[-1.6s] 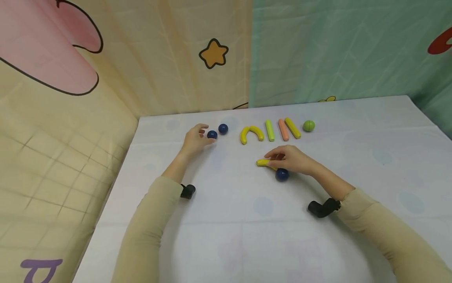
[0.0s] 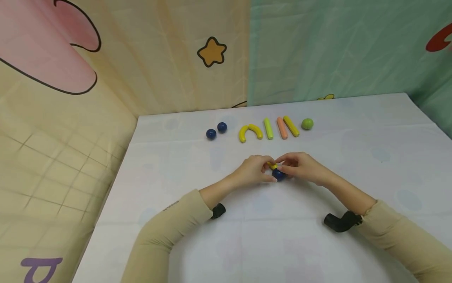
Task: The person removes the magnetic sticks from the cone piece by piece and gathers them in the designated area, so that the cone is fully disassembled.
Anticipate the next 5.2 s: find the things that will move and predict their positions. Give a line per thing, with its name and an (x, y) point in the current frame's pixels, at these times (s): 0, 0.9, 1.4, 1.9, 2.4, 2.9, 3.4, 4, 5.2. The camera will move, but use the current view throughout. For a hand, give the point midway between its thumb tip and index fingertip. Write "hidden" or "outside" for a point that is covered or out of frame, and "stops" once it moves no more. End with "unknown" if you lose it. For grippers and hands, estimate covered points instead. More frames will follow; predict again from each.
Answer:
dark blue magnetic ball: (278, 175) (264, 177) (261, 176) (254, 171) (252, 170) (246, 172) (242, 179) (209, 154) (198, 138)
curved yellow magnetic stick: (272, 166) (267, 162) (266, 162) (266, 166) (265, 168) (261, 173) (259, 180) (276, 165) (262, 148)
left hand: (275, 173) (265, 174) (261, 175) (258, 174) (257, 173) (249, 174) (245, 182) (212, 155) (198, 137)
right hand: (277, 166) (271, 165) (264, 167) (263, 170) (261, 173) (258, 176) (254, 184) (272, 168) (257, 140)

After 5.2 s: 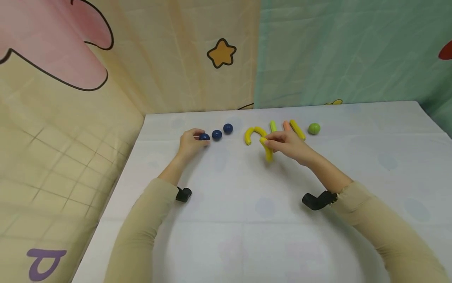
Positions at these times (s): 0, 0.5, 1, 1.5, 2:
curved yellow magnetic stick: (268, 150) (258, 141) (258, 143) (255, 142) (249, 142)
right hand: (263, 142) (255, 131) (256, 134) (256, 133) (255, 139)

